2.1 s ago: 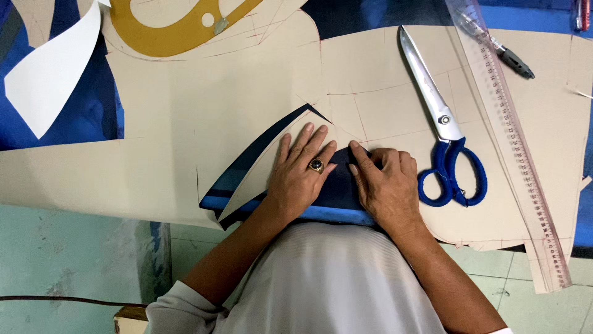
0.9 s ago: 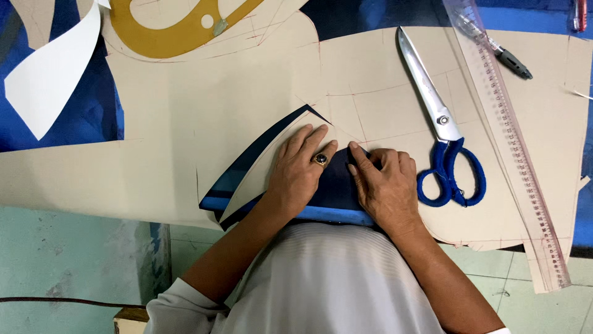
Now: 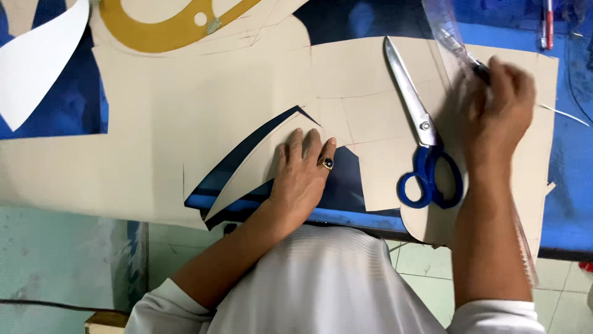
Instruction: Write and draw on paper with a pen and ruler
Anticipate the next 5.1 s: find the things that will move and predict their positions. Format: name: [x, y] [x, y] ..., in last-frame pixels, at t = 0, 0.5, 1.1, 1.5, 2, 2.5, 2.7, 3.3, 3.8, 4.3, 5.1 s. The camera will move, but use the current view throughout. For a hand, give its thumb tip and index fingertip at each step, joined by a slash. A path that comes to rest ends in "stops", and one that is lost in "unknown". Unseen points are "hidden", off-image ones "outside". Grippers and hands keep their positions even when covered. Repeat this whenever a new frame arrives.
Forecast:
black and clear ballpoint pen: [473, 63] [535, 50] [457, 125] [439, 135] [440, 136] [438, 137] [437, 138] [435, 140] [433, 142] [443, 148] [360, 162]
right hand: [481, 88]/[487, 61] [523, 87]/[520, 79] [435, 143]/[522, 87] [419, 150]/[494, 94] [428, 143]/[487, 95] [426, 144]/[489, 96] [426, 146]/[487, 96] [424, 149]/[486, 99] [422, 149]/[476, 103] [423, 144]/[438, 141] [345, 168]/[346, 164]

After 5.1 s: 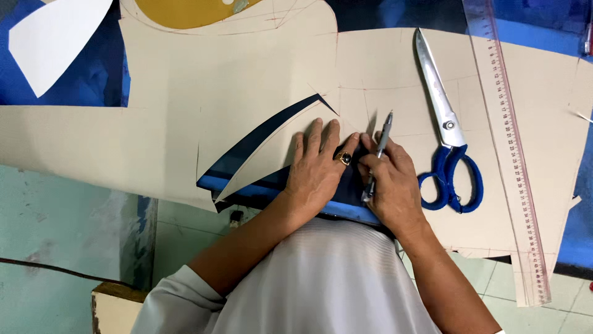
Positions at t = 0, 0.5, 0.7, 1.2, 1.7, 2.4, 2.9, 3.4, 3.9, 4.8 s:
black and clear ballpoint pen: [378, 156] [376, 157] [376, 157] [376, 157] [377, 158] [404, 160] [420, 155] [414, 158] [410, 161] [419, 153]
right hand: [361, 161]/[362, 157] [358, 162]/[361, 164] [359, 162]/[362, 163] [359, 163]/[362, 164] [356, 161]/[362, 161] [374, 168]/[382, 156] [400, 143]/[403, 139] [388, 143]/[390, 139] [383, 144]/[386, 141] [389, 138]/[388, 138]

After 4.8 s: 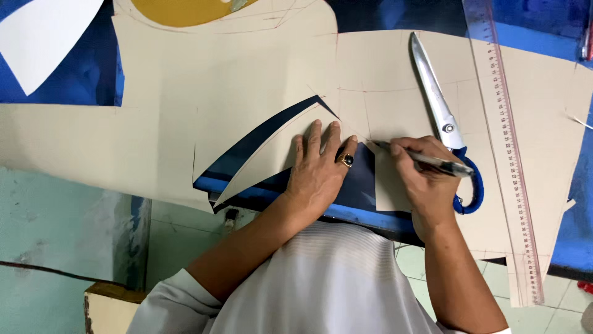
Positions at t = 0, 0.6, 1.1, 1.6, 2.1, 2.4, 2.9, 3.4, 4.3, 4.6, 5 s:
black and clear ballpoint pen: [422, 158] [402, 160] [387, 148] [391, 148] [387, 144] [385, 143] [383, 141] [382, 141] [396, 161] [383, 168] [382, 168]
right hand: [391, 142]/[390, 142] [377, 145]/[375, 137] [362, 134]/[361, 129] [363, 135]/[365, 129] [358, 132]/[360, 126] [356, 131]/[358, 125] [355, 130]/[358, 123] [356, 130]/[359, 122] [380, 152]/[383, 144] [369, 156]/[371, 156] [370, 157]/[371, 157]

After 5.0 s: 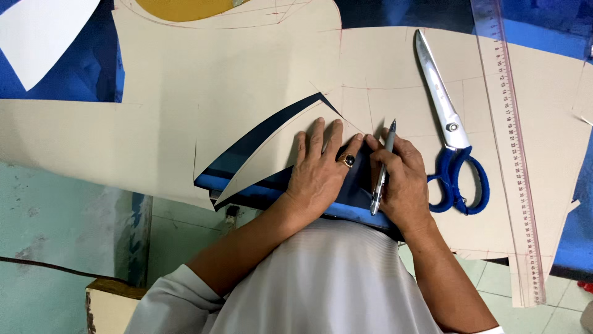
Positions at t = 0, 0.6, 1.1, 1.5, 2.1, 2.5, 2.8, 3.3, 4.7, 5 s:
black and clear ballpoint pen: [384, 167] [375, 169] [372, 168] [371, 169] [372, 168] [373, 168] [373, 168] [405, 167] [379, 168] [428, 160]
left hand: [343, 161]/[359, 134] [317, 127]/[298, 103] [326, 137]/[301, 111] [329, 138]/[299, 104] [327, 141]/[300, 110] [330, 134]/[302, 103] [332, 135]/[304, 103] [347, 151]/[355, 135] [351, 151]/[361, 136] [345, 157]/[361, 136]
right hand: [372, 156]/[373, 156] [370, 157]/[367, 159] [374, 161]/[364, 159] [372, 160]/[364, 159] [373, 160]/[363, 159] [374, 161]/[363, 158] [373, 160]/[364, 158] [390, 161]/[394, 156] [364, 161]/[369, 156] [410, 154]/[401, 136]

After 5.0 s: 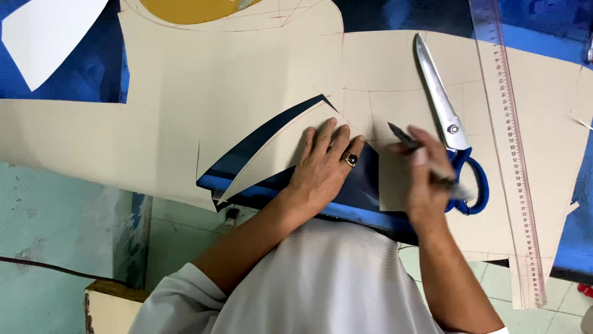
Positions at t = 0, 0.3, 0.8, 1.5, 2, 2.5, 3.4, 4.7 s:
black and clear ballpoint pen: [428, 160] [427, 155] [422, 155] [400, 146] [386, 136] [390, 136] [403, 145] [403, 174]
left hand: [346, 158]/[362, 137] [345, 157]/[365, 136] [344, 160]/[365, 138] [346, 161]/[360, 141] [347, 164]/[354, 151] [348, 161]/[351, 151] [347, 160]/[359, 142] [344, 152]/[360, 139]
right hand: [411, 154]/[401, 136] [408, 146]/[402, 133] [400, 147]/[394, 138] [374, 133]/[372, 126] [365, 127]/[360, 117] [367, 127]/[363, 119] [377, 134]/[374, 127] [379, 149]/[379, 144]

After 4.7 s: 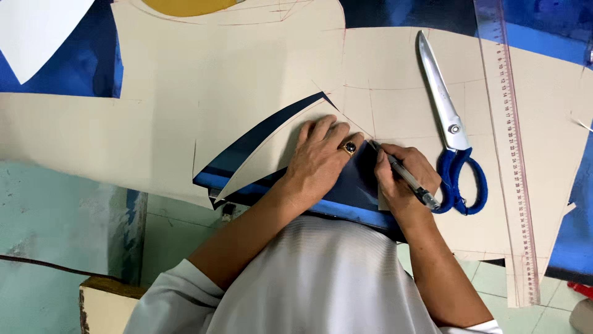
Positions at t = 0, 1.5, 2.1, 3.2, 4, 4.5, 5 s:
black and clear ballpoint pen: [405, 174] [410, 171] [393, 133] [389, 132] [388, 134] [508, 163] [538, 201]
right hand: [381, 148]/[381, 144] [385, 146]/[385, 143] [367, 120]/[365, 115] [363, 117]/[362, 112] [363, 118]/[362, 113] [473, 121]/[481, 105] [500, 181]/[547, 180]

